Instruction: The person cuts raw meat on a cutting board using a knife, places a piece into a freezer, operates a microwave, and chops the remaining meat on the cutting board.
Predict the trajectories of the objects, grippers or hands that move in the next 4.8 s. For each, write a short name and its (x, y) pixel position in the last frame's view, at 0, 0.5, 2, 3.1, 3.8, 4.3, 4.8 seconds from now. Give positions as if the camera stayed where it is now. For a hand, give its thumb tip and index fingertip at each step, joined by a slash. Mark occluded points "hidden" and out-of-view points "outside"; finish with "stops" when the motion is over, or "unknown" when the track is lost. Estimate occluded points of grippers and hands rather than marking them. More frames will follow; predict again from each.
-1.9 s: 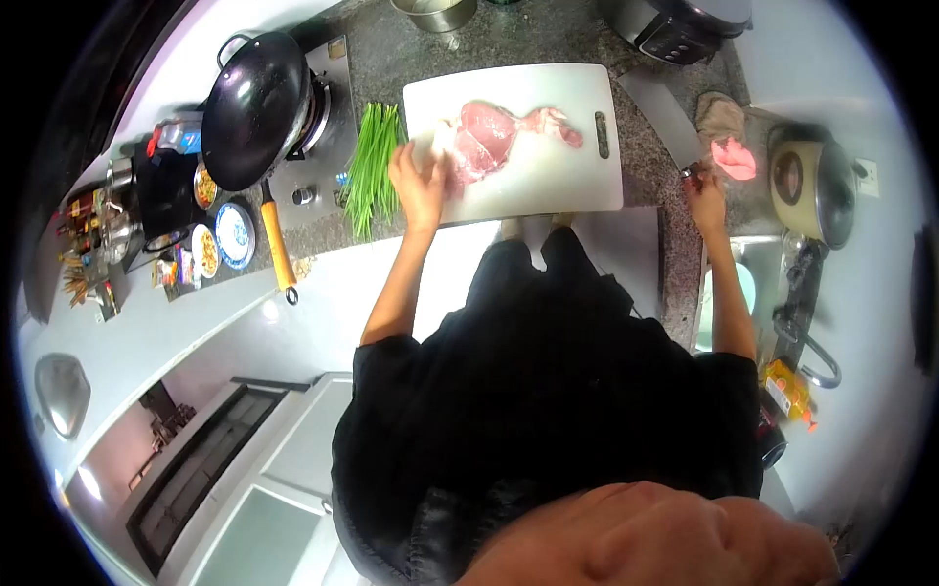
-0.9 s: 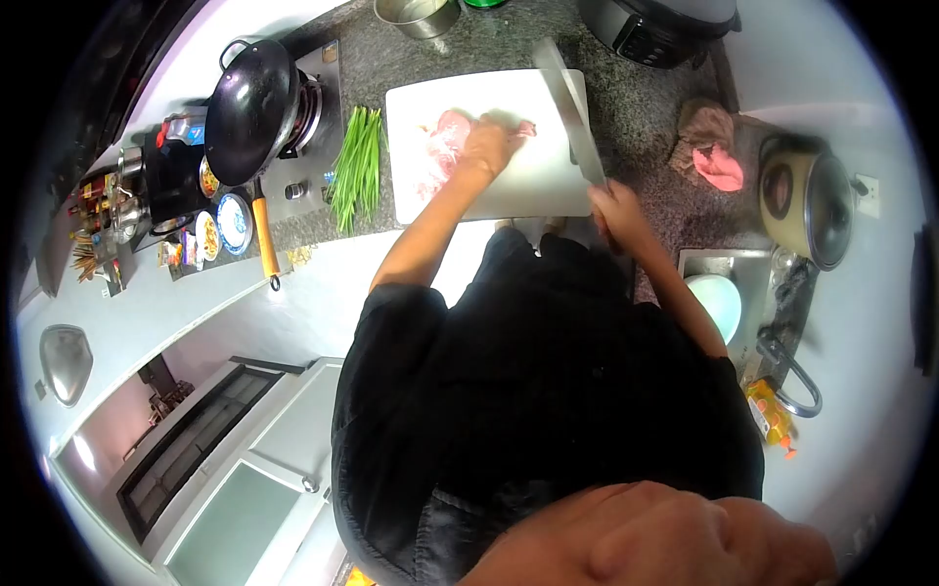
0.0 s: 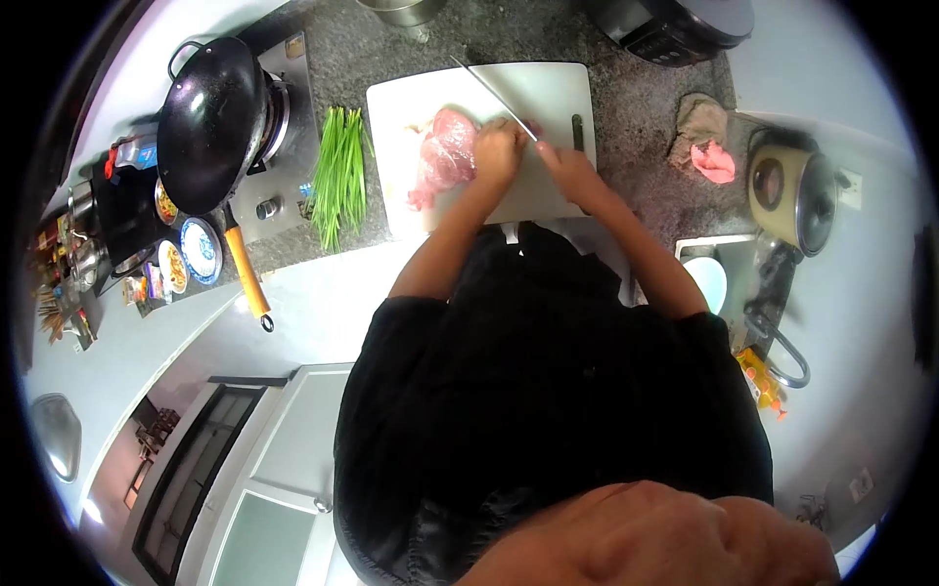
steel kitchen cleaver: (502, 105) (524, 132) (483, 104) (525, 159) (513, 156) (450, 101) (504, 139)
large piece of raw meat: (448, 151) (446, 151) (440, 152) (438, 153) (433, 154) (426, 158) (425, 159)
left hand: (529, 136)/(524, 134) (529, 137)/(529, 134) (510, 147)/(509, 141) (507, 151)/(505, 147) (491, 158)/(489, 150) (493, 157)/(492, 149) (497, 144)/(489, 140)
right hand: (540, 146)/(551, 174) (558, 179)/(571, 194) (526, 144)/(540, 172) (563, 218)/(566, 217) (551, 206)/(566, 223) (493, 154)/(487, 141) (528, 198)/(541, 187)

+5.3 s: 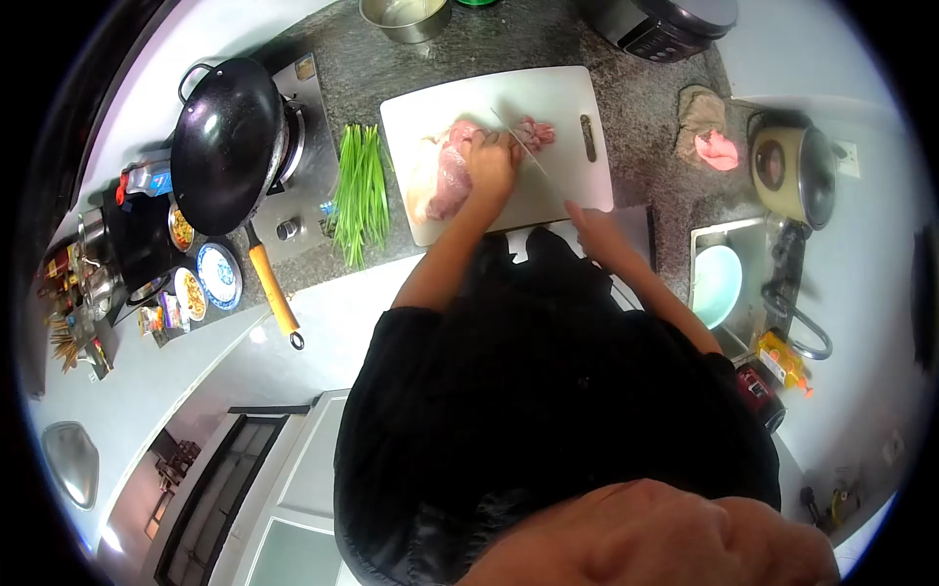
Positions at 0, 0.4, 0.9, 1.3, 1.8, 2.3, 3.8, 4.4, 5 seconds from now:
steel kitchen cleaver: (531, 158) (495, 109) (522, 148) (509, 125) (485, 121) (521, 123) (497, 126) (516, 149) (520, 156)
large piece of raw meat: (449, 168) (447, 168) (444, 169) (443, 170) (445, 171) (449, 168) (449, 170) (470, 158) (471, 166)
left hand: (518, 148)/(509, 143) (518, 150)/(510, 142) (514, 149)/(510, 140) (513, 148)/(506, 144) (504, 150)/(501, 145) (515, 147)/(505, 138) (510, 149)/(508, 144) (470, 140)/(453, 126) (492, 153)/(478, 133)
right hand: (571, 222)/(569, 210) (539, 166)/(535, 155) (557, 196)/(568, 214) (550, 170)/(563, 190) (529, 179)/(529, 159) (563, 165)/(573, 191) (531, 176)/(547, 185) (553, 209)/(564, 223) (563, 205)/(570, 213)

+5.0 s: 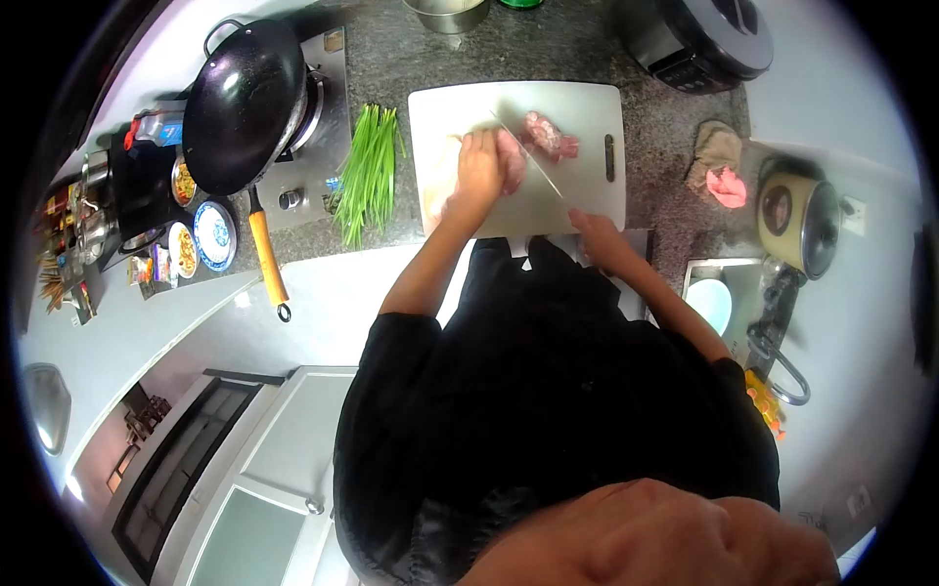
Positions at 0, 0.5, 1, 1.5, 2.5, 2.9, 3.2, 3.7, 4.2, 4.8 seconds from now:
steel kitchen cleaver: (534, 163) (513, 139) (560, 156) (549, 139) (506, 113) (542, 169) (497, 126) (546, 155) (473, 121) (509, 129)
left hand: (506, 154)/(496, 133) (503, 156)/(500, 131) (501, 158)/(485, 126) (539, 178)/(531, 137) (521, 171)/(523, 151) (515, 166)/(512, 146) (519, 162)/(515, 148) (517, 166)/(513, 148) (517, 164)/(512, 143) (513, 164)/(504, 150)
right hand: (569, 217)/(574, 226) (549, 181)/(554, 205) (597, 205)/(586, 228) (580, 183)/(576, 210) (546, 152)/(553, 177) (583, 210)/(599, 235) (539, 166)/(552, 185) (586, 202)/(595, 226) (512, 160)/(526, 167) (539, 178)/(559, 189)

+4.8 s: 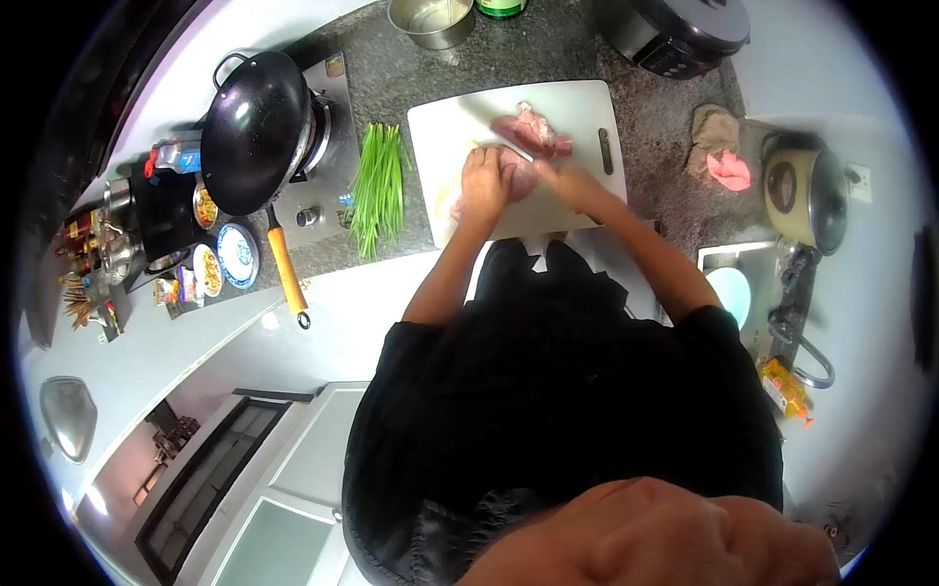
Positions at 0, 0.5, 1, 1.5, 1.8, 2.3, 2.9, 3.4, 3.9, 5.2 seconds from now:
steel kitchen cleaver: (502, 133) (527, 172) (535, 176) (515, 162) (520, 180) (497, 146) (468, 109) (489, 147) (498, 127) (467, 123)
large piece of raw meat: (487, 179) (480, 182) (472, 183) (475, 182) (467, 182) (461, 171) (457, 155) (458, 168) (462, 164) (457, 177)
left hand: (511, 167)/(500, 155) (510, 168)/(495, 154) (509, 167)/(492, 153) (496, 168)/(481, 157) (510, 193)/(504, 174) (500, 164)/(490, 146) (485, 161)/(478, 146) (487, 165)/(481, 148) (484, 178)/(476, 149) (496, 174)/(484, 156)
right hand: (534, 177)/(558, 187) (573, 206)/(591, 225) (579, 212)/(598, 226) (558, 203)/(574, 219) (560, 213)/(578, 236) (542, 184)/(555, 198) (506, 138)/(521, 176) (531, 196)/(529, 186) (537, 169)/(548, 201) (504, 175)/(497, 159)

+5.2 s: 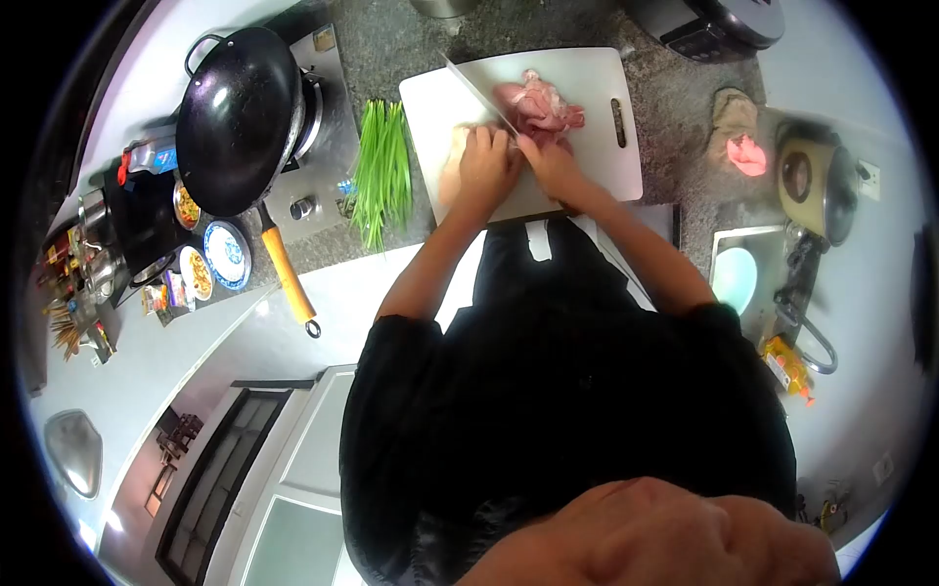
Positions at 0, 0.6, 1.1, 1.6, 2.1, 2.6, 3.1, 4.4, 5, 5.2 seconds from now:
steel kitchen cleaver: (486, 100) (504, 137) (517, 151) (518, 115) (526, 121) (501, 146) (493, 148) (486, 102) (500, 155) (447, 135)
left hand: (518, 156)/(506, 137) (514, 161)/(500, 137) (510, 158)/(494, 134) (505, 166)/(492, 138) (495, 155)/(472, 139) (487, 157)/(489, 144) (492, 155)/(481, 148) (494, 164)/(474, 153) (494, 170)/(485, 153) (494, 175)/(485, 158)
right hand: (527, 157)/(519, 140) (550, 194)/(559, 198) (560, 189)/(568, 194) (559, 144)/(570, 176) (568, 158)/(584, 184) (553, 177)/(576, 194) (553, 174)/(575, 190) (538, 132)/(558, 172) (555, 183)/(575, 199) (505, 168)/(521, 169)

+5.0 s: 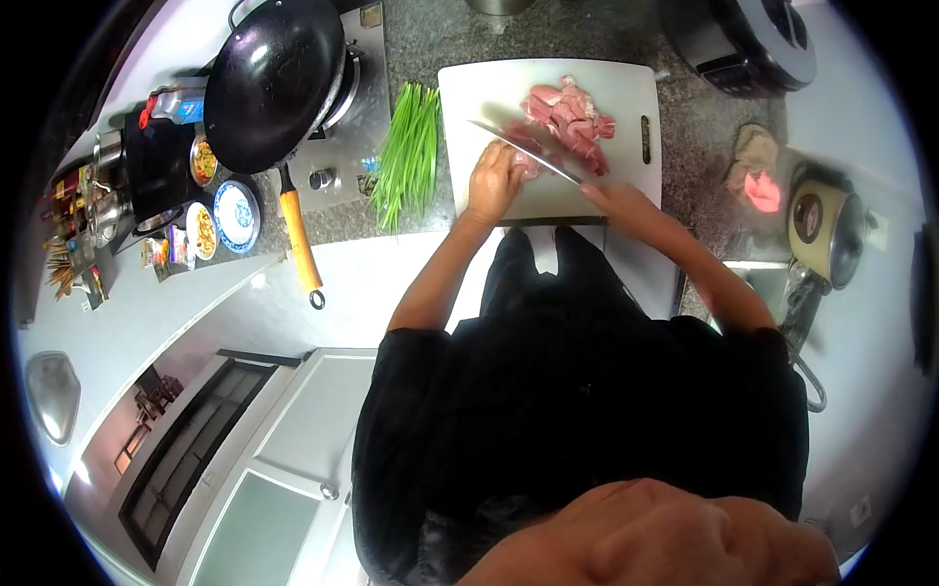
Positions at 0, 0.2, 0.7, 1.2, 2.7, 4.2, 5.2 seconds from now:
steel kitchen cleaver: (531, 154) (481, 127) (463, 117) (563, 134) (522, 124) (565, 135) (568, 173)
large piece of raw meat: (509, 161) (508, 160) (510, 162) (521, 165) (514, 168) (536, 151) (531, 157)
left hand: (523, 168)/(516, 150) (521, 174)/(515, 156) (524, 171)/(518, 155) (524, 169)/(522, 148) (508, 125)/(498, 117) (546, 164)/(529, 131) (546, 168)/(543, 150)
right hand: (582, 188)/(597, 207) (534, 167)/(548, 172) (516, 149)/(535, 163) (609, 176)/(607, 203) (565, 166)/(578, 191) (605, 184)/(605, 214) (610, 229)/(611, 238)

